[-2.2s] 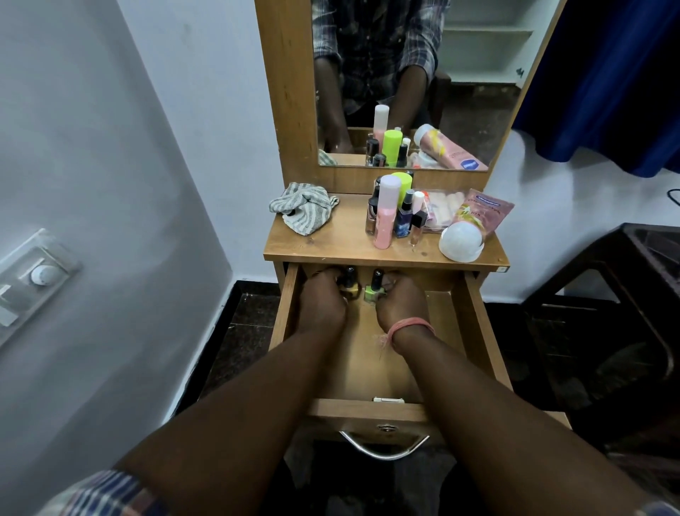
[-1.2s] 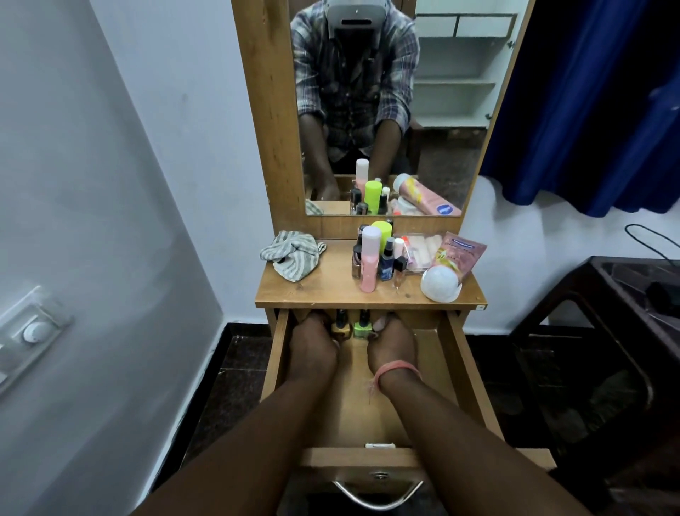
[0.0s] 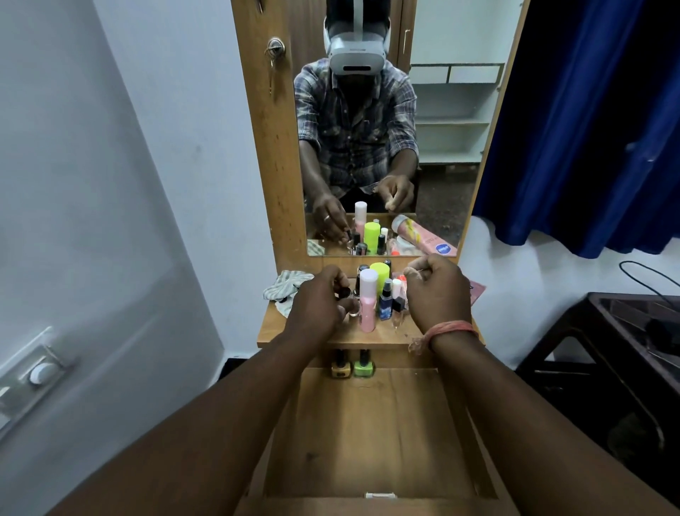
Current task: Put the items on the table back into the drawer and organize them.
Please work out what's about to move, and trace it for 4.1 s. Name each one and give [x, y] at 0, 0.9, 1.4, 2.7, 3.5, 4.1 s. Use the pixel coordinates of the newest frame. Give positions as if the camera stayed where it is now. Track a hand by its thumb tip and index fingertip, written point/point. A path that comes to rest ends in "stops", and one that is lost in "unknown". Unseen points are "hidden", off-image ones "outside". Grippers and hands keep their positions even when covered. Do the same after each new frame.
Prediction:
brown nail polish bottle: [351, 303] [318, 307] [330, 384] [342, 384] stops
small blue spray bottle: [385, 304] [389, 279] [373, 393] [365, 385] [366, 379] [366, 379]
pink bottle with white cap: [368, 301] [368, 301] [368, 301] [368, 301] [357, 297] [342, 280]
left hand: [351, 303]/[346, 289] [325, 302]/[312, 284] [326, 393]/[334, 378] [330, 388]/[335, 377] [366, 308]/[353, 287] [350, 298]/[335, 287]
right hand: [414, 271]/[408, 270] [400, 259]/[398, 249] [380, 378]/[372, 368] [367, 370]/[376, 385] [397, 305]/[395, 287] [391, 313]/[390, 288]

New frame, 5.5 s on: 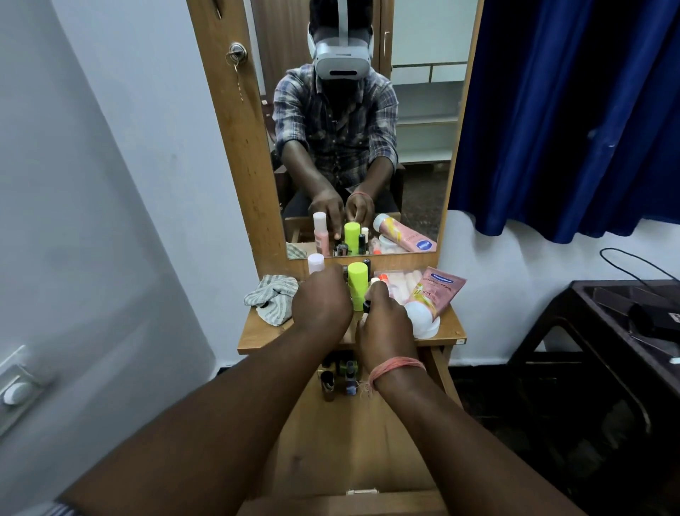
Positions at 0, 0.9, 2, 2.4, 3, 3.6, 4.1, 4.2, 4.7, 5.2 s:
dark nail polish bottle with black cap: [346, 289] [324, 409] [327, 401] stops
slim clear nail polish bottle with black cap: [367, 309] [358, 387] [351, 389] stops
glittery nail polish bottle with black cap: [343, 279] [343, 279] [343, 279] [342, 278] [342, 277] [341, 225] [323, 411] [321, 415] [327, 424] [329, 423]
beige nail polish bottle with black cap: hidden hidden hidden hidden [369, 265] [395, 255] [356, 399] [359, 409] [357, 417] [352, 423]
left hand: [335, 281]/[341, 281] [315, 403]/[325, 397] [315, 394]/[324, 374] [333, 253]/[345, 241] [341, 274]/[343, 261] [337, 227]/[339, 218] [330, 421]/[325, 413] [328, 425]/[325, 414] [324, 428]/[325, 407] [327, 428]/[324, 401]
right hand: [368, 314]/[369, 286] [363, 397]/[352, 390] [359, 389]/[351, 377] [385, 251]/[375, 252] [372, 257]/[366, 257] [411, 233]/[411, 217] [361, 382]/[351, 372] [364, 392]/[352, 382] [356, 409]/[346, 402] [346, 414]/[342, 400]

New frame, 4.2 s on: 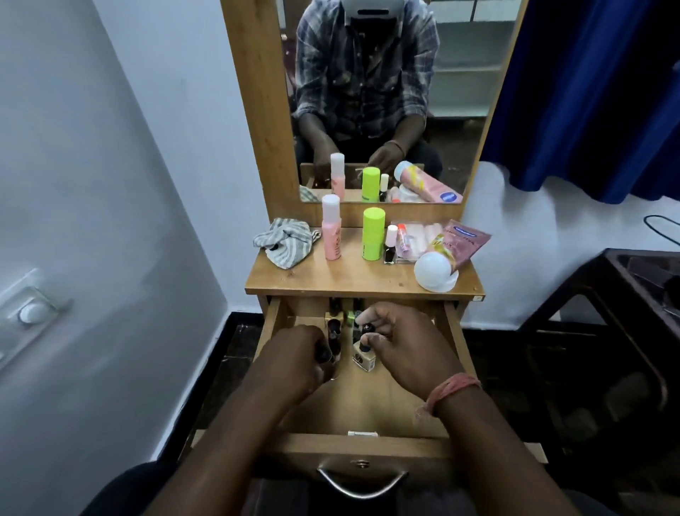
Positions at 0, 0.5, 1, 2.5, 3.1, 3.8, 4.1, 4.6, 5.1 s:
beige nail polish bottle with black cap: [364, 355] [362, 364] [356, 369] stops
black nail polish bottle with white cap: [390, 245] [390, 245] [390, 245] [353, 315] [335, 390] stops
pink lip balm with orange cap: [404, 238] [404, 238] [404, 238] [404, 238] [404, 238] [395, 269] [391, 284] [384, 310] [386, 335]
neon green bottle: [373, 234] [373, 234] [373, 234] [373, 234] [373, 234] [373, 234] [373, 234] [373, 234] [360, 262]
left hand: [332, 368]/[329, 357] [327, 371]/[330, 352] [331, 371]/[329, 347] [298, 362]/[318, 357] [305, 362]/[323, 353] [319, 337]/[327, 337] [324, 329]/[329, 330] [332, 288]/[332, 283] [378, 223]/[381, 206]
right hand: [370, 340]/[359, 328] [361, 355]/[351, 348] [351, 360]/[347, 346] [347, 303]/[357, 293] [330, 384]/[328, 375] [383, 236]/[388, 234] [399, 237]/[397, 238] [382, 321]/[388, 329] [385, 358]/[388, 350]

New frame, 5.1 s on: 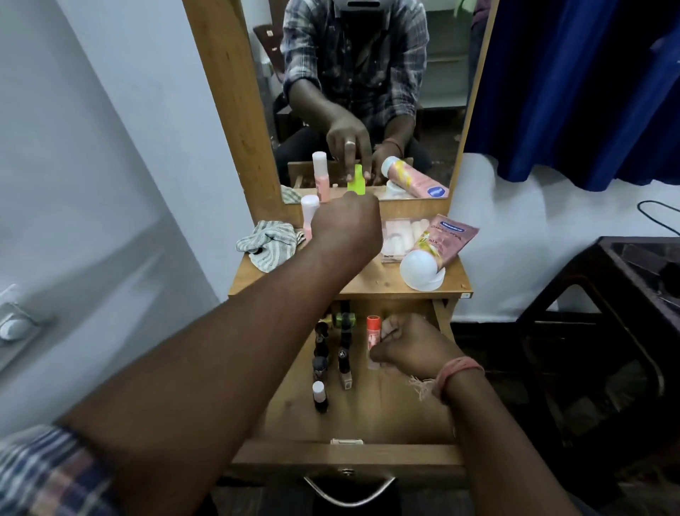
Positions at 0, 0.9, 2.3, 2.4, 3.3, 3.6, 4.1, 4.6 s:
pink lip balm with orange cap: [374, 337] [345, 399] [316, 432] [323, 437] [317, 407] [316, 426] [316, 426] [337, 403]
neon green bottle: [342, 264] [316, 327] [309, 329] [309, 327] [309, 330] [323, 322] stops
left hand: [361, 223]/[364, 205] [324, 330]/[313, 295] [313, 328]/[304, 294] [313, 328]/[304, 294] [316, 331]/[306, 293] [330, 327]/[318, 286] stops
right hand: [372, 361]/[376, 353] [348, 403]/[345, 389] [340, 428]/[340, 425] [344, 432]/[348, 424] [335, 421]/[344, 398] [330, 369]/[357, 364] [356, 420]/[363, 400] [352, 406]/[354, 394]

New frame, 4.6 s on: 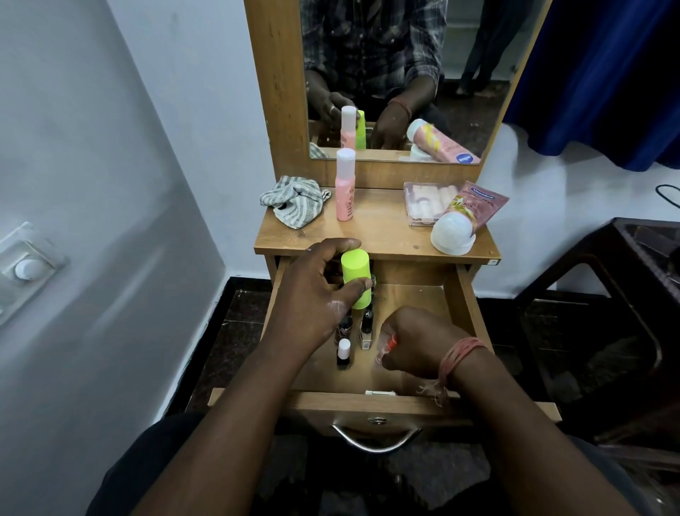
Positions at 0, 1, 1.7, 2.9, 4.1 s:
pink lip balm with orange cap: [387, 349] [374, 338] [369, 351] stops
neon green bottle: [357, 279] [352, 279] [352, 279] [359, 274] [392, 281]
left hand: [369, 280]/[356, 242] [363, 280]/[350, 243] [362, 280]/[349, 242] [368, 280]/[356, 241] [341, 283]/[339, 277]
right hand: [378, 360]/[379, 350] [368, 362]/[369, 350] [365, 350]/[368, 341] [364, 301]/[378, 269] [378, 291]/[393, 285]

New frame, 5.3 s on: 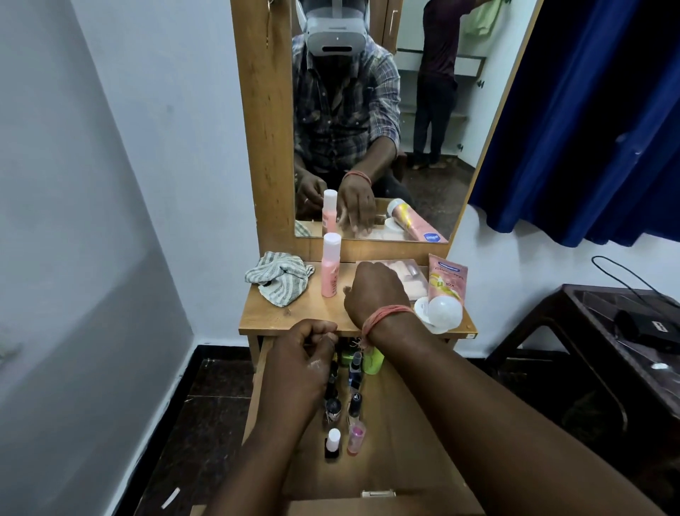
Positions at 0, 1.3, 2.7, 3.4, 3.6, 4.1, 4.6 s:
clear plastic box of pale rolls: [402, 279] [373, 231] [417, 415] [400, 414] [400, 415] [398, 411] [412, 414]
left hand: [331, 333]/[337, 327] [334, 338]/[342, 331] [399, 410]/[393, 385] [386, 392]/[389, 384] [381, 389]/[386, 384] [360, 373]/[370, 369] [360, 365]/[368, 361]
right hand: [351, 290]/[358, 282] [373, 251]/[371, 236] [439, 422]/[434, 412] [429, 423]/[416, 413] [431, 435]/[413, 418] [396, 437]/[372, 395] [427, 294]/[465, 278]

